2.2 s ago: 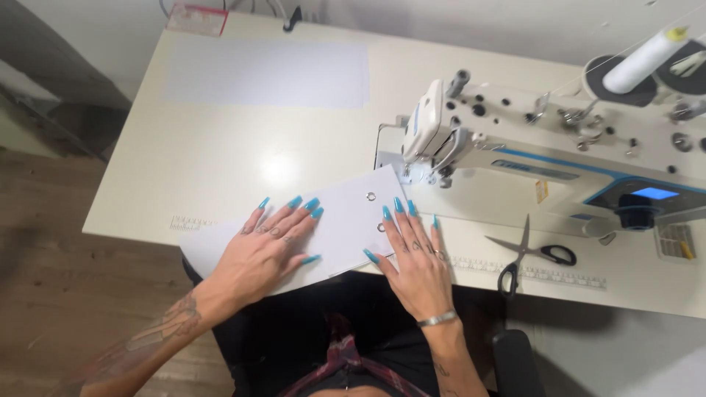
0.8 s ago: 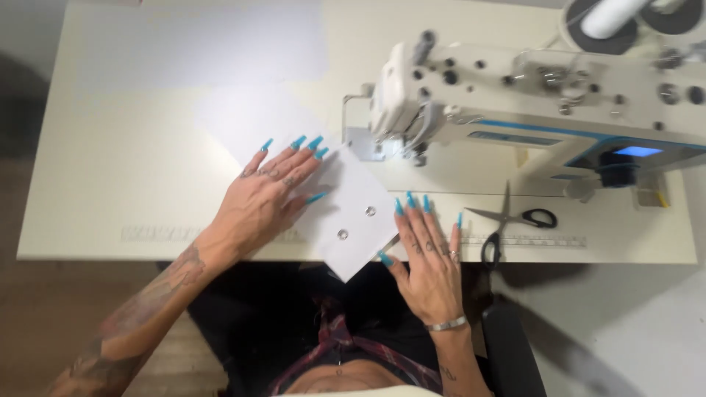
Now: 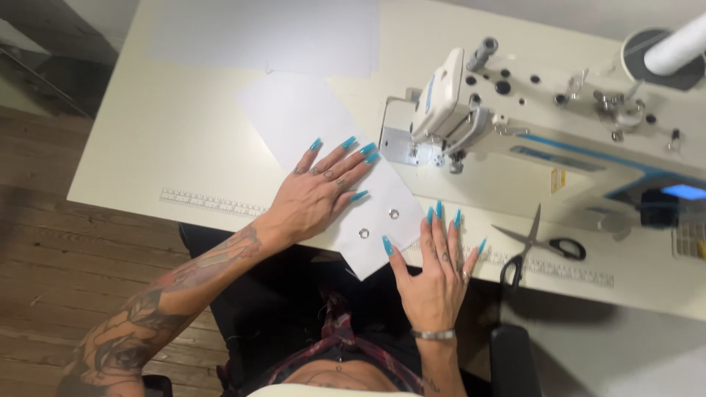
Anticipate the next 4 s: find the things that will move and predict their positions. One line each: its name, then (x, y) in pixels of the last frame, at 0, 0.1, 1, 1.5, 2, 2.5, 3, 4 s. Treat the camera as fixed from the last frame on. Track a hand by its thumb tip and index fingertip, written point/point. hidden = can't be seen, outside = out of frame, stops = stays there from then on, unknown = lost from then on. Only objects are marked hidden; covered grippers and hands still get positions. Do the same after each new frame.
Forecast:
white fabric piece with two metal eyelets: (331, 174) (333, 174) (335, 177) (344, 182) (339, 191) (340, 174) (362, 173) (353, 186)
left hand: (359, 193)/(370, 156) (353, 193)/(364, 157) (335, 173)/(318, 134) (343, 235)/(316, 194) (349, 238)/(316, 199) (350, 219)/(337, 178) (378, 219)/(360, 174) (394, 153)/(393, 151)
right hand: (393, 249)/(426, 221) (393, 250)/(427, 222) (394, 239)/(417, 215) (401, 244)/(421, 220) (409, 249)/(425, 231) (406, 263)/(426, 231) (426, 257)/(447, 228) (427, 273)/(447, 243)

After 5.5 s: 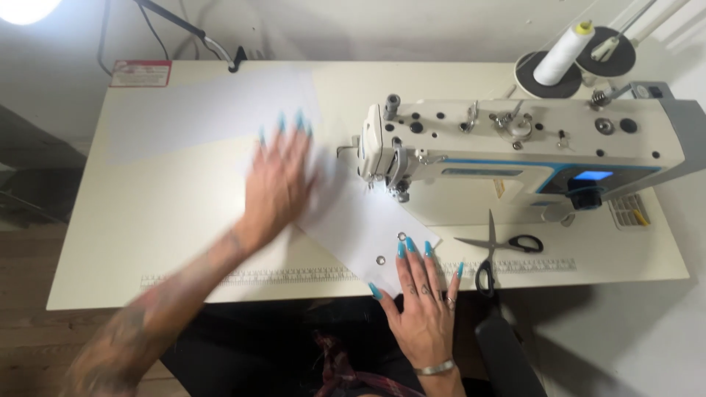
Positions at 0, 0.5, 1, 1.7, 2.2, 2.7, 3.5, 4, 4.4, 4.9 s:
white fabric piece with two metal eyelets: (336, 207) (333, 234) (335, 193) (333, 189) (327, 187) (327, 189) (327, 189) (328, 190) (329, 189) (332, 205)
left hand: (311, 172)/(308, 134) (270, 219)/(218, 217) (292, 127)/(269, 116) (352, 222)/(350, 188) (363, 222)/(347, 184) (359, 225)/(344, 187) (359, 226)/(345, 188) (352, 225)/(344, 188) (359, 253)/(370, 223) (366, 307)/(375, 273)
right hand: (376, 297)/(399, 257) (399, 299)/(409, 265) (354, 328)/(364, 276) (343, 318)/(358, 274) (338, 321)/(354, 278) (337, 324)/(353, 280) (337, 327)/(354, 280) (338, 327)/(355, 282) (375, 318)/(385, 282) (363, 320)/(374, 280)

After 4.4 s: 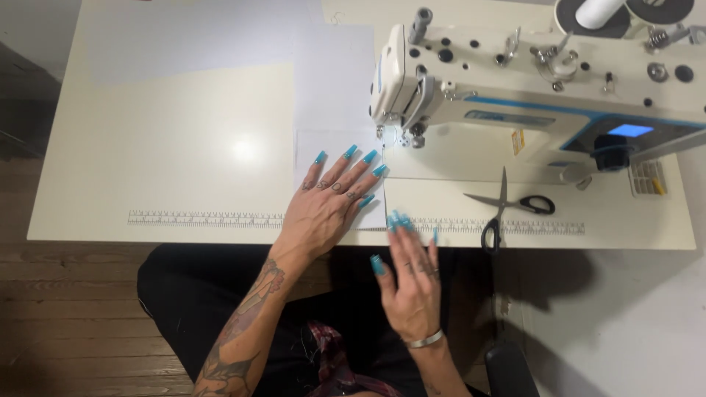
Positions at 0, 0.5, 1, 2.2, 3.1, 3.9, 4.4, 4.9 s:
white fabric piece with two metal eyelets: (338, 127) (339, 143) (337, 155) (336, 158) (342, 126) (340, 96) (343, 78) (341, 68)
left hand: (364, 200)/(379, 168) (367, 255)/(380, 221) (347, 263)/(372, 244) (344, 268)/(370, 235) (351, 273)/(373, 202) (369, 272)/(370, 168) (364, 243)/(371, 147) (366, 217)/(370, 131)
right hand: (376, 266)/(389, 231) (363, 267)/(378, 228) (349, 278)/(379, 239) (356, 277)/(377, 242) (368, 237)/(380, 209) (369, 201)/(380, 178) (357, 239)/(378, 199) (354, 251)/(379, 210)

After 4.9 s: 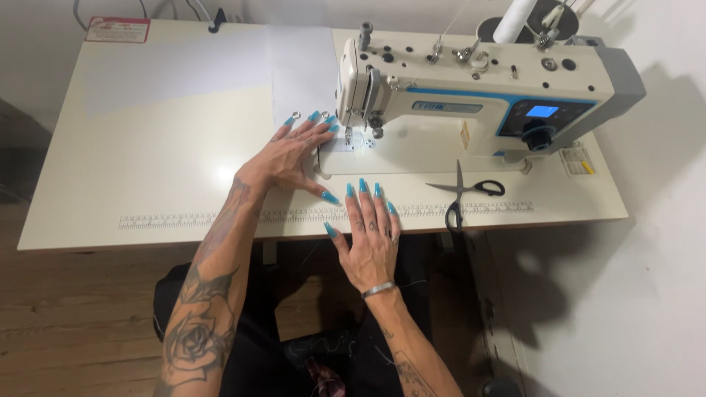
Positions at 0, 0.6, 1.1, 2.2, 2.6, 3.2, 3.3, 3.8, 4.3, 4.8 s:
white fabric piece with two metal eyelets: (306, 79) (307, 87) (302, 68) (192, 199) (158, 222) (155, 225) (150, 224) (148, 229) (148, 227) (137, 229)
black-handled scissors: (460, 191) (460, 191) (460, 191) (463, 202) (450, 200) (283, 220) (278, 214) (273, 196) (279, 198) (312, 181)
left hand: (337, 203)/(335, 133) (340, 182)/(336, 130) (319, 125)/(327, 93) (311, 236)/(256, 183) (234, 233)/(228, 207) (226, 238)/(212, 215) (225, 238)/(210, 215) (222, 238)/(206, 216) (222, 234)/(208, 214) (185, 246)/(188, 220)
right hand: (328, 232)/(348, 196) (338, 237)/(353, 200) (468, 230)/(487, 195) (484, 223)/(485, 202) (465, 216)/(471, 203) (275, 221)/(283, 249) (266, 213)/(278, 242) (259, 197)/(271, 224) (266, 204)/(274, 221) (315, 192)/(322, 207)

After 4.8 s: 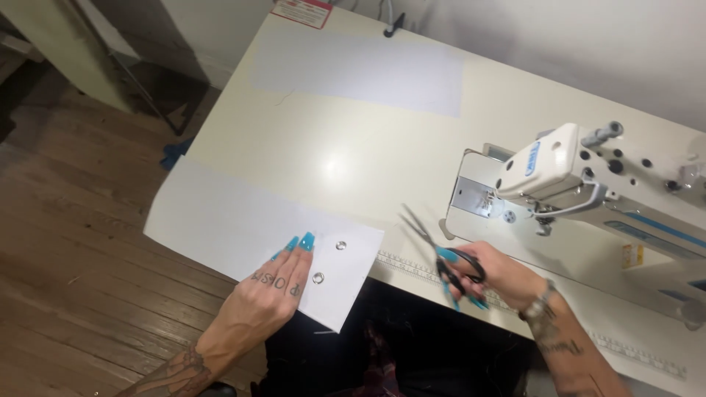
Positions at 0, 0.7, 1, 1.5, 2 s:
black-handled scissors: (437, 245) (338, 223) (329, 216) (329, 221) (402, 228)
left hand: (296, 272)/(310, 250) (283, 277)/(290, 262) (290, 282)/(293, 265) (290, 288)/(295, 266) (299, 269)/(306, 255)
right hand: (441, 268)/(442, 286) (341, 225)/(374, 242) (326, 225)/(362, 230) (322, 231)/(366, 229) (401, 245)/(410, 263)

